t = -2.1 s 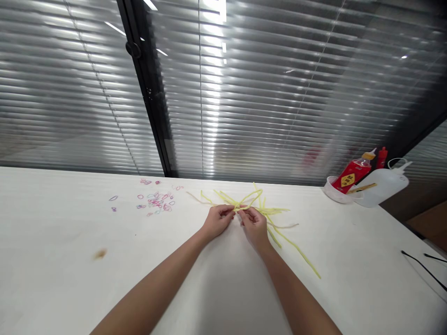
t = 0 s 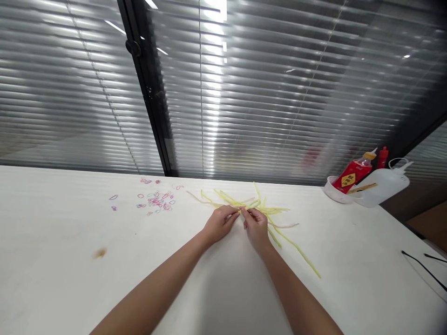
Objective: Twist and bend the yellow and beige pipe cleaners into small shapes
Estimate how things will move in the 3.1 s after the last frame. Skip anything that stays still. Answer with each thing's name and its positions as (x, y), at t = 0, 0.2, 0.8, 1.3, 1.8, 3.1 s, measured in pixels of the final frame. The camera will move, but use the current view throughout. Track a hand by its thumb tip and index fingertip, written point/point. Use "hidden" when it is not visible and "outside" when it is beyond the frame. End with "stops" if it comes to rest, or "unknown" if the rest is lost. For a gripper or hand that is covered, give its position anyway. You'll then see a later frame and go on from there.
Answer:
right hand: (243, 209)/(241, 213) (243, 210)/(241, 216) (239, 213)/(237, 211) (244, 210)/(244, 207) (247, 209)/(246, 211) (251, 208)/(251, 207)

